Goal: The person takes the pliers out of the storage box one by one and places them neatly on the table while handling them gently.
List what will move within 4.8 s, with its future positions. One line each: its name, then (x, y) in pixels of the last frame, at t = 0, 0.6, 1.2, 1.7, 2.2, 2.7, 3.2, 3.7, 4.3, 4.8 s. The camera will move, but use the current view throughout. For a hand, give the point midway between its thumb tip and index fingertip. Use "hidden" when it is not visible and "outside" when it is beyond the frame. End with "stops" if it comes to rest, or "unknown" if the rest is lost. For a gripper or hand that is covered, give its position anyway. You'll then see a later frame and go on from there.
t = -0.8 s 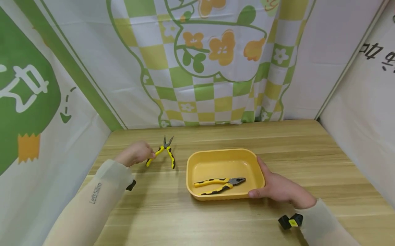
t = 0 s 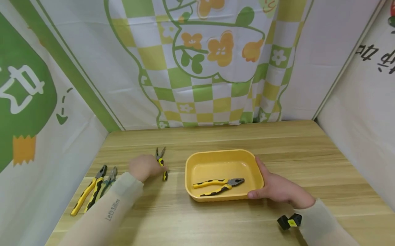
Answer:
yellow-black needle-nose pliers: (160, 161) (158, 158) (138, 173) (125, 176) (127, 174) (131, 172) stops
left hand: (156, 168) (152, 177) (133, 193) (121, 196) unknown

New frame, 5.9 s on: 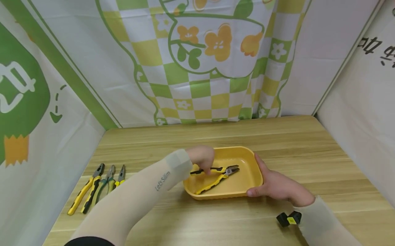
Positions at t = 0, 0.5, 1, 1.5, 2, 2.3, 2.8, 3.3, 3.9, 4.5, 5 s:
yellow-black combination pliers: (221, 174) (218, 160) (207, 147) (186, 138) (163, 151) (163, 159) (164, 161) (165, 161) (151, 172) (143, 179) (142, 179)
left hand: (201, 171) (198, 161) (191, 153) (173, 147) (151, 158) (149, 167) (160, 171) (159, 177) (149, 193) (142, 197) (139, 199)

